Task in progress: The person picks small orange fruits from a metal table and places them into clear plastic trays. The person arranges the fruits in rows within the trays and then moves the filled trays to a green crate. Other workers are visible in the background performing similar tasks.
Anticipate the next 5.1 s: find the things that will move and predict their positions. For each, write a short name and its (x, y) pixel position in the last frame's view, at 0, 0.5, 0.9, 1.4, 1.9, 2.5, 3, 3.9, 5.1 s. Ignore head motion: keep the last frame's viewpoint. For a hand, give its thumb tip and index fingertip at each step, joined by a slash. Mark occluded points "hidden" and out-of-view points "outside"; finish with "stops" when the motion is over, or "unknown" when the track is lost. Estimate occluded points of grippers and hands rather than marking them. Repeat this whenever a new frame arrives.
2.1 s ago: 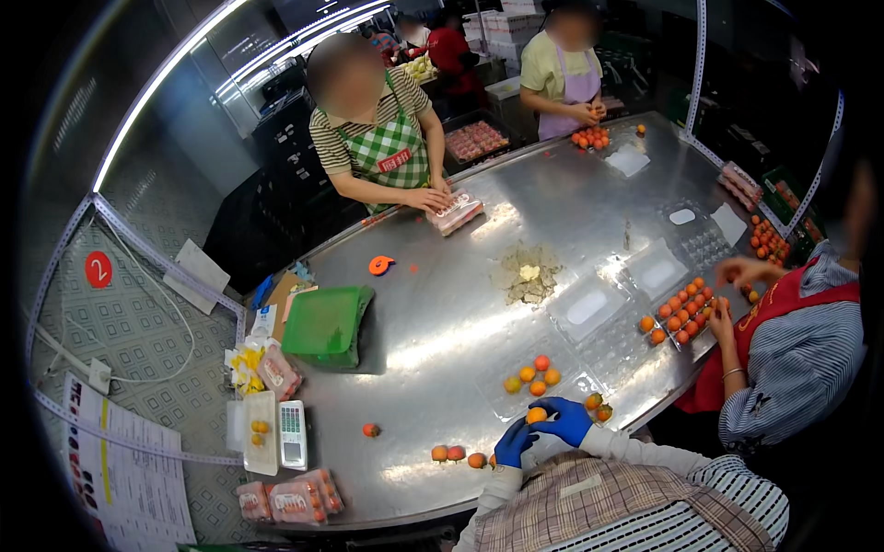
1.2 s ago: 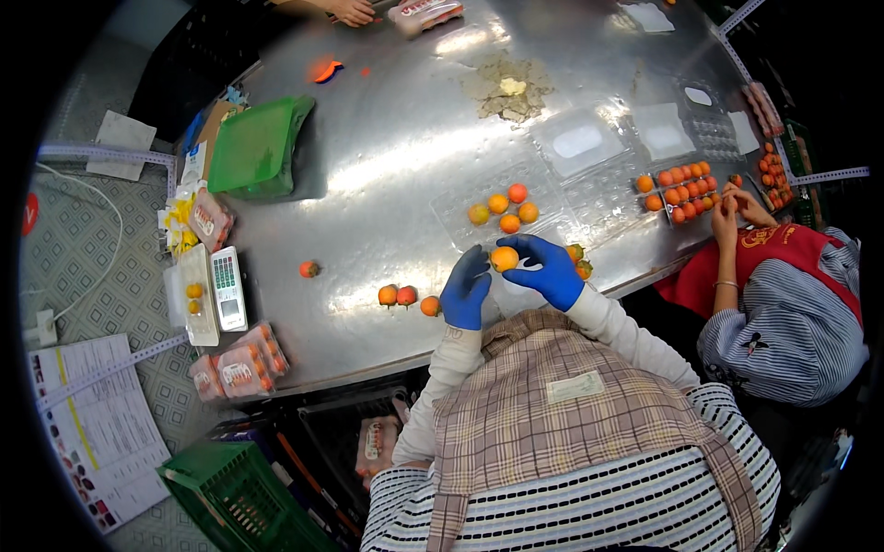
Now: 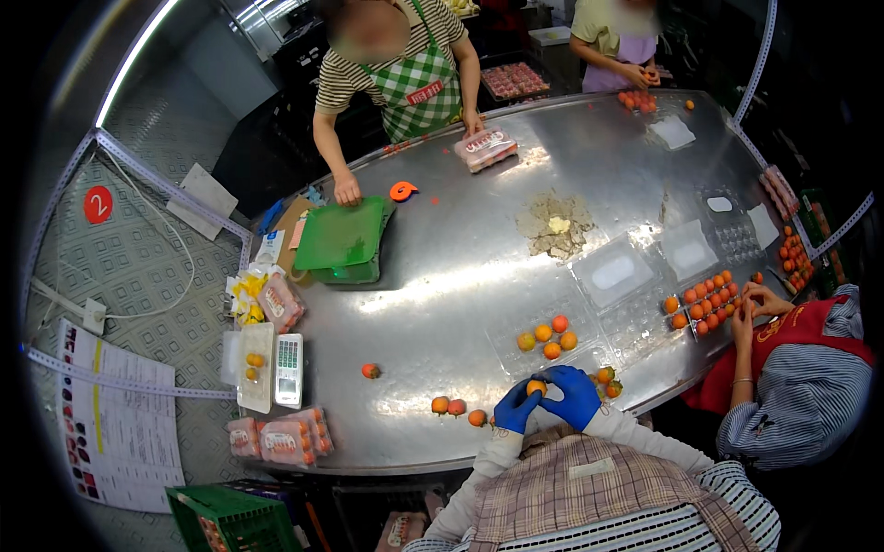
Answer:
yellow-orange fruit: (536, 389) (536, 389) (537, 390) (537, 390) (527, 403) (527, 415) (535, 412) (528, 412) (536, 419)
red-orange fruit: hidden hidden hidden hidden (587, 383) (584, 378) (548, 379) (553, 379) (550, 388)
left hand: (537, 394)/(531, 379) (532, 391)/(531, 382) (530, 393)/(532, 384) (534, 390)/(532, 377) (521, 391)/(532, 384) (530, 398)/(539, 390) (550, 404)/(554, 380) (541, 402)/(544, 385) (539, 395)/(538, 379)
right hand: (540, 400)/(539, 378) (540, 403)/(538, 378) (538, 404)/(536, 379) (538, 405)/(537, 380) (589, 400)/(587, 375) (581, 387)/(580, 368) (554, 391)/(548, 363) (557, 388)/(553, 365) (548, 402)/(548, 374)

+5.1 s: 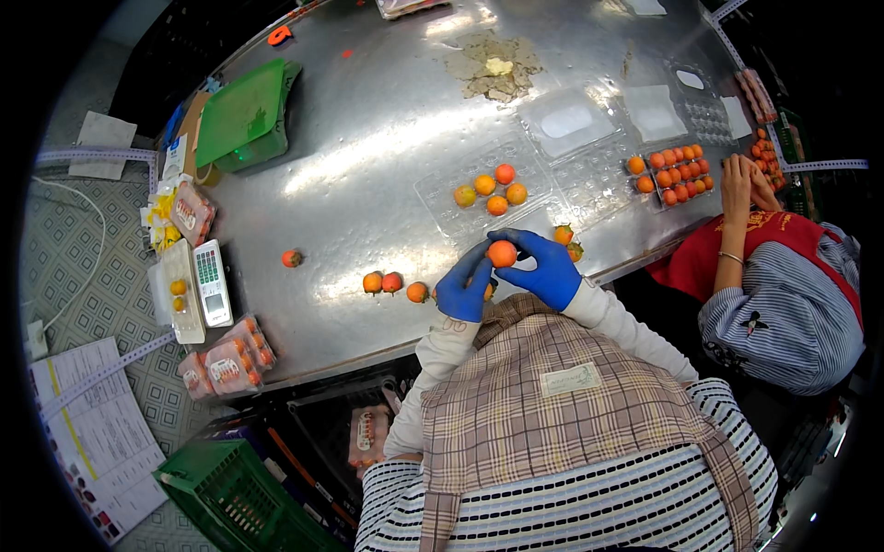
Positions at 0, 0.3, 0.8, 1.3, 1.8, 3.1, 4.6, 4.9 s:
yellow-orange fruit: (488, 291) (467, 278) (486, 305) (406, 326) (409, 300) (443, 297) (486, 237) (538, 179)
red-orange fruit: (501, 253) (504, 252) (516, 279) (471, 271) (442, 276) (448, 268) (477, 215) (477, 215)
left hand: (488, 262)/(485, 241) (485, 264)/(481, 253) (495, 285)/(498, 286) (385, 304)/(398, 310) (415, 309)/(405, 284) (443, 276)/(457, 269) (479, 276)/(457, 243) (474, 273)/(459, 248)
right hand: (501, 271)/(498, 236) (504, 269)/(500, 234) (523, 288)/(506, 273) (476, 284)/(469, 262) (449, 279)/(439, 270) (467, 278)/(456, 239) (498, 248)/(494, 227) (546, 188)/(547, 168)

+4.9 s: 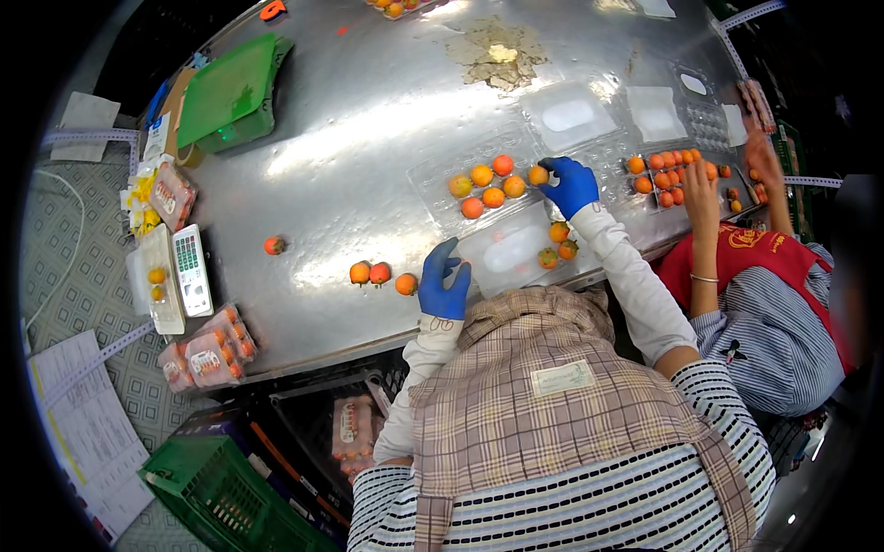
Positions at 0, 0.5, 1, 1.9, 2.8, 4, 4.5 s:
small orange fruit: (558, 232) (558, 232) (531, 254) (539, 248) (511, 257) (543, 170) (523, 159)
small orange fruit: (568, 250) (568, 250) (535, 259) (479, 274) (483, 276) (459, 245) (456, 222)
left hand: (466, 269)/(452, 243) (465, 269)/(456, 245) (514, 277)/(505, 238) (478, 263)/(486, 245) (510, 275)/(502, 243) (464, 256)/(458, 225) (459, 226)/(452, 209)
right hand: (543, 184)/(545, 163) (562, 231)/(559, 210) (541, 242)/(530, 245) (552, 250)/(542, 235) (517, 264)/(512, 244) (543, 181)/(546, 163) (543, 181)/(547, 164)

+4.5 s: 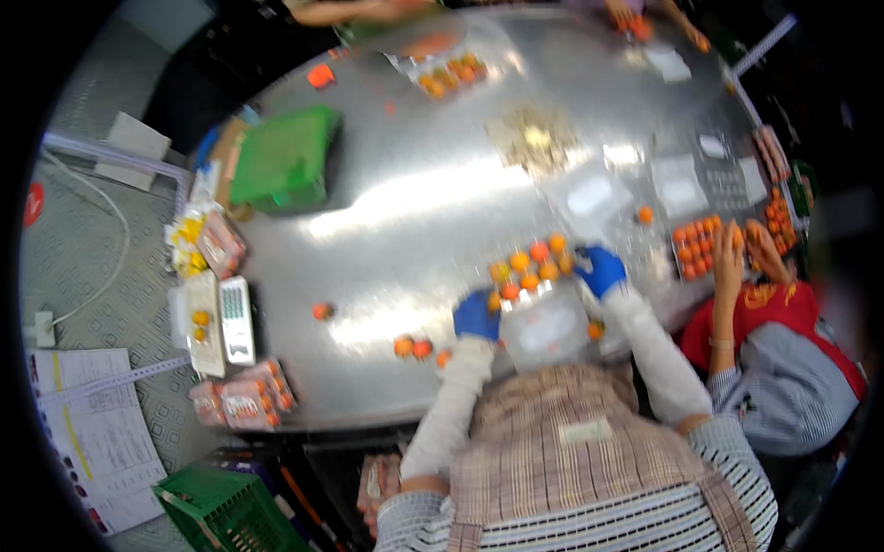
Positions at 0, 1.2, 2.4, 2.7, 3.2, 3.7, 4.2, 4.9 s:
orange fruit with green calyx: (595, 330) (555, 355) (529, 328) (526, 331) (529, 330) (526, 332) (521, 328) (486, 281)
left hand: (497, 304)/(492, 288) (540, 345)/(529, 319) (505, 315)/(515, 309) (508, 322)/(510, 309) (515, 324)/(517, 308) (512, 330)/(514, 313) (514, 335)/(505, 309) (474, 293)/(475, 271)
right hand: (575, 263)/(579, 246) (541, 327)/(532, 333) (542, 313)/(536, 323) (539, 316)/(535, 323) (544, 316)/(539, 321) (542, 314)/(532, 329) (539, 323)/(534, 319) (560, 322)/(556, 313)

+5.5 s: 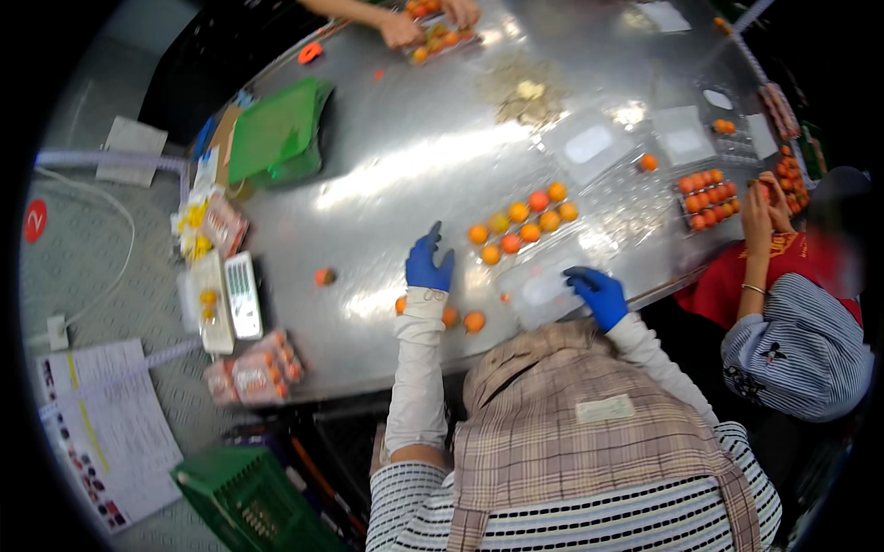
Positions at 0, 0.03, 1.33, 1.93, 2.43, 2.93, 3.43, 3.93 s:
small orange fruit: (474, 322) (474, 322) (475, 325) (477, 317) (468, 309) (484, 306) (474, 305) (472, 303)
left hand: (447, 254)/(439, 228) (436, 260)/(426, 234) (458, 329)/(442, 315) (454, 329)/(434, 311) (472, 327)/(451, 300) (485, 328)/(468, 305) (476, 324)/(460, 302) (472, 318)/(457, 300)
right hand: (577, 284)/(571, 274) (583, 285)/(577, 275) (478, 324)/(471, 319) (473, 327)/(464, 308) (474, 311)/(465, 297) (475, 313)/(472, 307) (482, 309)/(466, 294) (485, 313)/(466, 290)

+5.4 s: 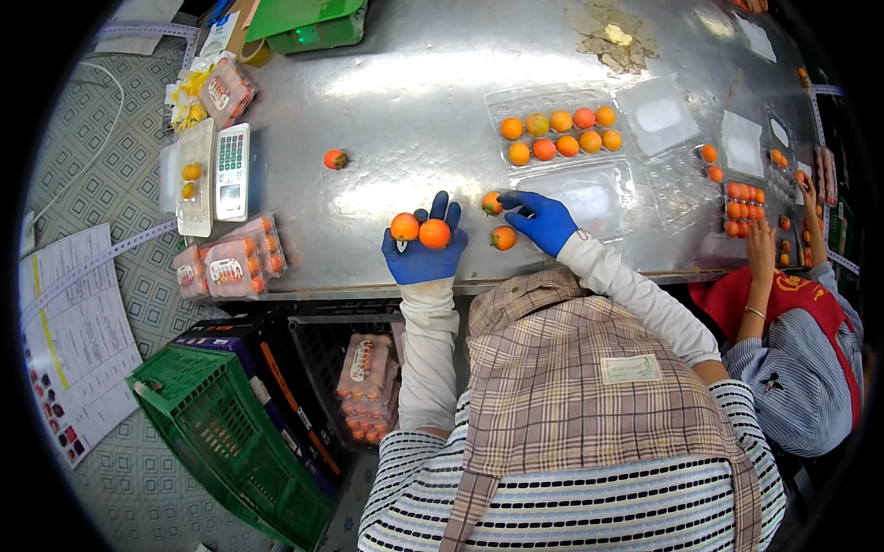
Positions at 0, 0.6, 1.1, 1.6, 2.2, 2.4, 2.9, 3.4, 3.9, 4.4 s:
small orange fruit: (503, 237) (503, 237) (503, 237) (503, 237) (503, 237) (503, 237) (503, 237) (503, 237) (488, 280) (501, 270)
small orange fruit: (493, 203) (507, 225) stops
orange fruit with stem: (405, 226) (428, 218) (460, 236) (490, 252) hidden hidden hidden (491, 238) (487, 253) hidden
red-orange fruit with stem: (434, 233) (440, 234) (518, 208) (453, 107) (453, 107) (453, 107) (453, 107) (453, 107) (357, 171) (337, 189)
clear plastic clamshell tray: (568, 166) (568, 166) (564, 168) (552, 141) (477, 120) (457, 119) (382, 202) stops
left hand: (389, 233)/(418, 214) (416, 220)/(436, 208) (517, 217)/(510, 194) (494, 255)/(493, 240) (525, 245)/(526, 233) (534, 242)/(535, 217) (540, 246)/(545, 233) (387, 181)/(360, 172) (367, 170)/(354, 158) (337, 188)/(327, 183)
right hand: (510, 218)/(507, 198) (553, 196)/(548, 175) (620, 201)/(631, 182) (610, 172)/(610, 165) (476, 184)/(471, 191) (437, 185)/(429, 192) (359, 276)/(353, 301) (519, 201)/(518, 164) (502, 279)/(481, 269) (502, 278)/(484, 259)

